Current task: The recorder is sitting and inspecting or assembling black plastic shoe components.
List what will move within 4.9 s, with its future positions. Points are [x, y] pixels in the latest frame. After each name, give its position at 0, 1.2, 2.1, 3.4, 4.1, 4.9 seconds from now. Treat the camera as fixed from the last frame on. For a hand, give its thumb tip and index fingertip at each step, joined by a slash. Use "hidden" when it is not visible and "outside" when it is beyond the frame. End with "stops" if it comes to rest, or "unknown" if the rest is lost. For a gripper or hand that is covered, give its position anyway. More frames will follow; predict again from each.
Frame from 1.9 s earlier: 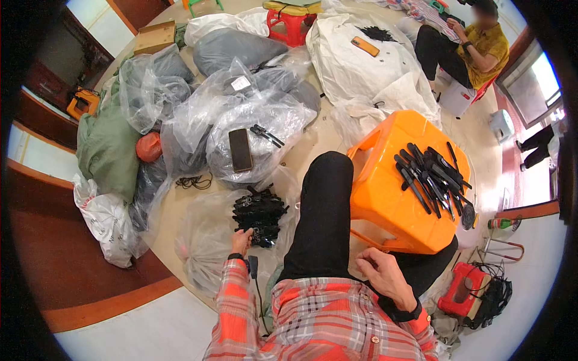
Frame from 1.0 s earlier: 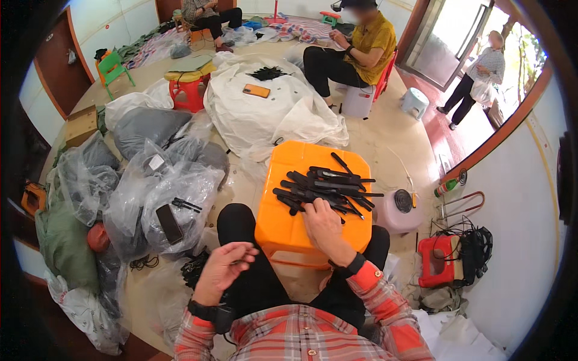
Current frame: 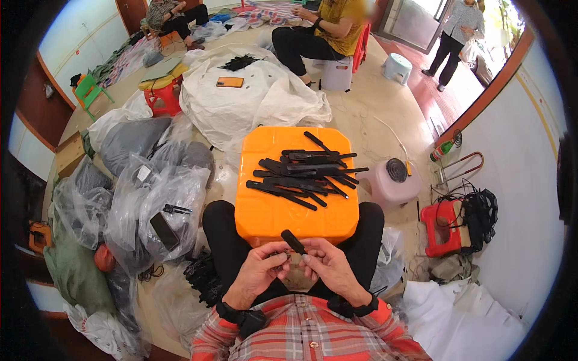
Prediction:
black plastic strap: [294, 243] [294, 264] [278, 277] [280, 285] [284, 267] [288, 261]
small metal buckle: [284, 255] [282, 258] [292, 277] hidden hidden hidden
left hand: [284, 254]/[287, 248] [276, 259]/[282, 250] [289, 283]/[290, 271] [292, 292]/[292, 281] [287, 270]/[285, 259] [289, 270]/[284, 261]
right hand: [307, 258]/[302, 248] [306, 273]/[299, 264] [299, 279]/[298, 271] [294, 283]/[297, 290] [286, 271]/[292, 262] [302, 248]/[292, 254]

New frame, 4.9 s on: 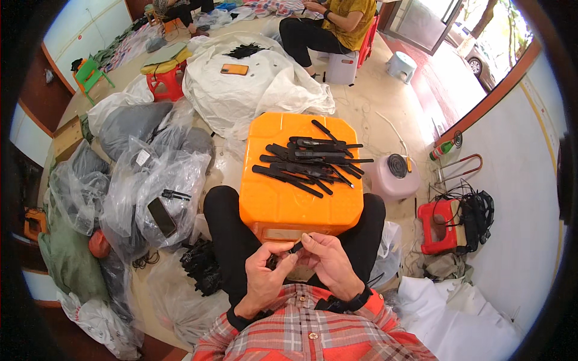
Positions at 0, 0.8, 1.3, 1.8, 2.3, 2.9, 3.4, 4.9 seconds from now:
black plastic strap: [294, 248] [292, 251] [292, 253] [291, 254] [275, 258] [278, 253] [280, 249] [282, 255]
left hand: [295, 257]/[291, 247] [286, 252]/[286, 252] [288, 256]/[289, 253] [288, 256]/[289, 253] [287, 250]/[285, 245] [262, 248]/[269, 252] [277, 255]/[272, 246] [277, 253]/[282, 245]
right hand: [308, 235]/[298, 241] [302, 241]/[294, 250] [297, 246]/[295, 254] [295, 247]/[295, 253] [288, 259]/[290, 248] [276, 266]/[274, 253] [291, 238]/[288, 240] [294, 261]/[294, 249]

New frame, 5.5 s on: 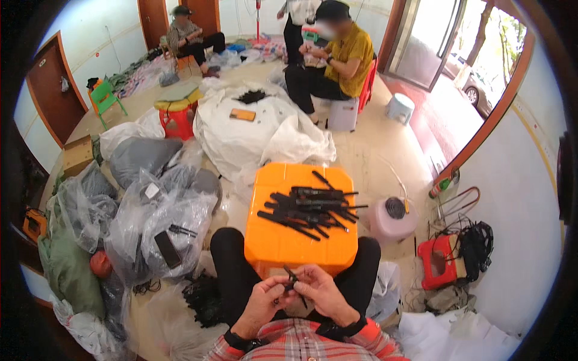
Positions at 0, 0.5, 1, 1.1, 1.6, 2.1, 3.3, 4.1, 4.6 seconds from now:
black plastic strap: [292, 282] [287, 287] [281, 271] [281, 273] [279, 287] [282, 289] [289, 283] [267, 286] [252, 287]
left hand: [283, 285]/[288, 281] [276, 280]/[278, 279] [280, 284]/[284, 273] [282, 281]/[284, 272] [287, 292]/[285, 282] [287, 294]/[285, 285] [295, 288]/[290, 287] [281, 273]/[277, 271] [260, 289]/[260, 289]
right hand: [297, 284]/[294, 275] [290, 289]/[289, 280] [290, 278]/[291, 267] [289, 278]/[292, 264] [292, 286]/[287, 280] [295, 283]/[292, 285] [295, 276]/[300, 274] [286, 282]/[286, 286] [268, 295]/[266, 293]

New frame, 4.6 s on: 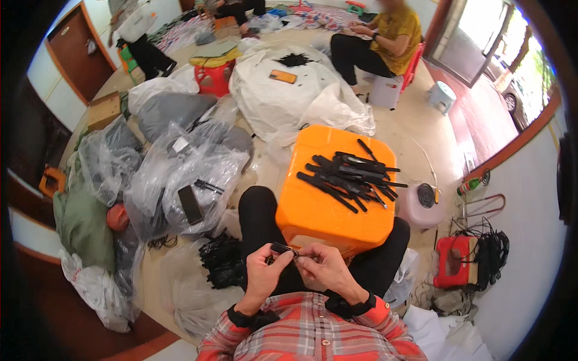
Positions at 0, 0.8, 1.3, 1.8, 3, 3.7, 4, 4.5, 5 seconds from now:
black plastic strap: [283, 250] [227, 272] hidden hidden hidden hidden hidden hidden hidden
black plastic strap: hidden hidden hidden [337, 198] [346, 219] [333, 250] [329, 255] [314, 268] [310, 284]
long black plastic strap: [328, 191] [328, 191] [326, 187] [326, 184] [334, 201] stops
small metal buckle: hidden hidden hidden [301, 230] [308, 230] [316, 242] [319, 249] [323, 272] [323, 287]
left hand: [292, 254]/[291, 253] [222, 268]/[220, 273] [220, 237]/[221, 232] [294, 229]/[299, 222] [303, 232]/[306, 224] [314, 246]/[319, 234] [317, 252]/[323, 243] [319, 277]/[320, 266] [317, 292]/[320, 281]
right hand: [298, 261]/[296, 259] [313, 271]/[314, 272] [345, 205]/[347, 200] [351, 211]/[351, 207] [351, 228]/[352, 217] [346, 262]/[341, 251] [343, 266]/[337, 255] [330, 275]/[326, 279] [329, 290]/[326, 291]

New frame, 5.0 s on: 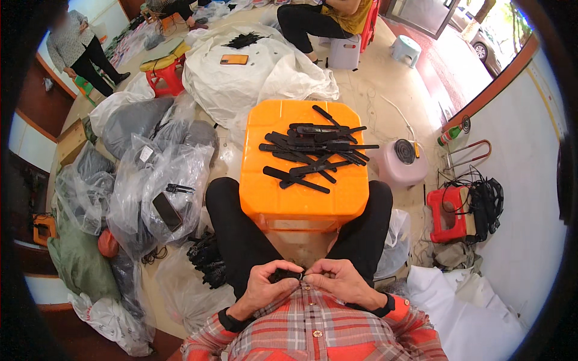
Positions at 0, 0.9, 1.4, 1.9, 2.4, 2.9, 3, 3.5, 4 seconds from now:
black plastic strap: [288, 274] [288, 275] [282, 260] [294, 254] [295, 252] [293, 251] [293, 251] [289, 254] [296, 262]
left hand: [297, 281]/[298, 268] [302, 279]/[301, 271] [300, 258]/[294, 249] [299, 259]/[295, 250] [292, 258]/[292, 250] [289, 255]/[290, 250] [289, 254]/[290, 250] [291, 253]/[291, 248] [294, 263]/[296, 253]
right hand: [308, 277]/[307, 278] [305, 272]/[304, 277] [290, 261]/[304, 253] [301, 248]/[306, 248] [308, 242]/[303, 249] [304, 243]/[300, 250] [303, 243]/[300, 251] [295, 253]/[298, 248] [305, 261]/[307, 259]

